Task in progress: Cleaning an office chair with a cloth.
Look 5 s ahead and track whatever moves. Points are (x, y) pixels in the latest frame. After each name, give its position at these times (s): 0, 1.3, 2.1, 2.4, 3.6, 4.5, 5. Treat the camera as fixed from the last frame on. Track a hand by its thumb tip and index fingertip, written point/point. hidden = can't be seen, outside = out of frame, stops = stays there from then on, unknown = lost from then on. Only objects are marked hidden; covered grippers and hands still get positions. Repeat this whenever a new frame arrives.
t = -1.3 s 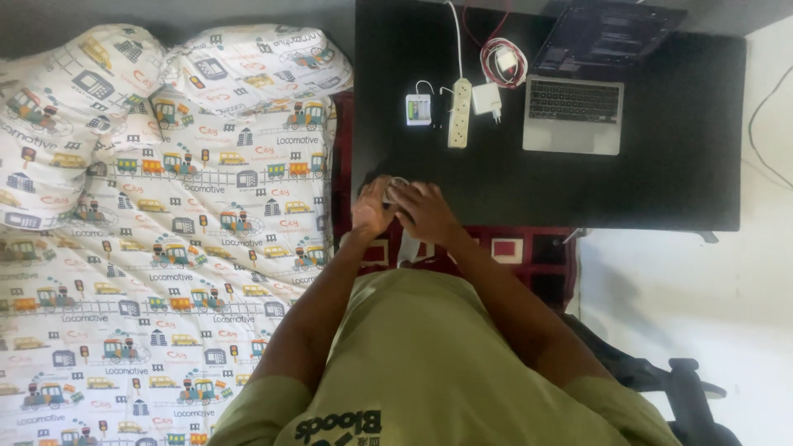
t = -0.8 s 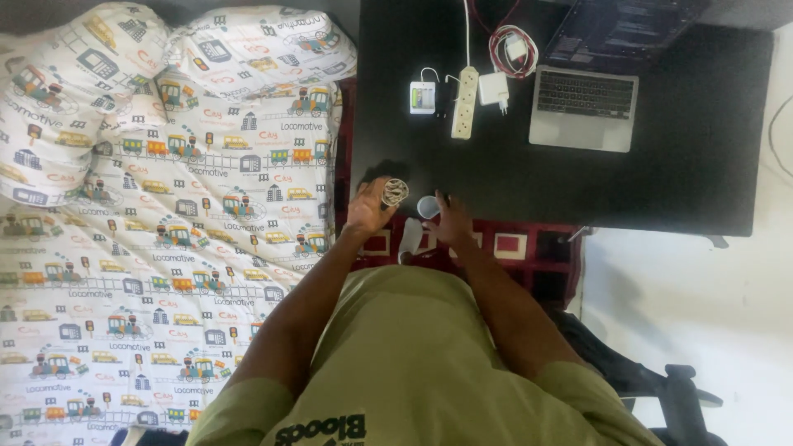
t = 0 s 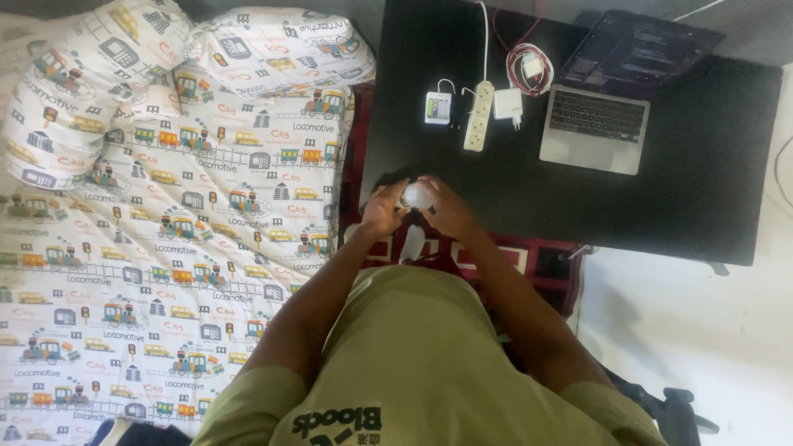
small round container: (405, 202) (397, 204) (398, 204) (394, 202) (424, 213) hidden hidden
round translucent white lid: (418, 196) (396, 202) (402, 202) (398, 198) (417, 203) hidden hidden
left hand: (409, 211)/(407, 179) (405, 213)/(406, 192) (404, 211)/(404, 184) (394, 210)/(396, 181) (445, 295)/(469, 280) outside outside
right hand: (420, 210)/(421, 181) (412, 211)/(401, 192) (405, 214)/(402, 178) (401, 213)/(408, 177) (444, 286)/(475, 269) outside outside

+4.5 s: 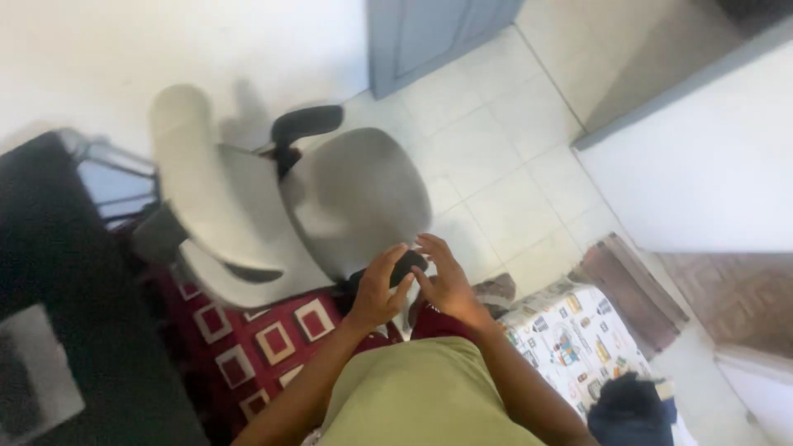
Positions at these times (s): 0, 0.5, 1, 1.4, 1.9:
left hand: (410, 273)/(403, 244) (602, 160)/(607, 135) (688, 18)/outside outside outside
right hand: (416, 271)/(417, 240) (598, 168)/(615, 134) (705, 22)/outside outside outside

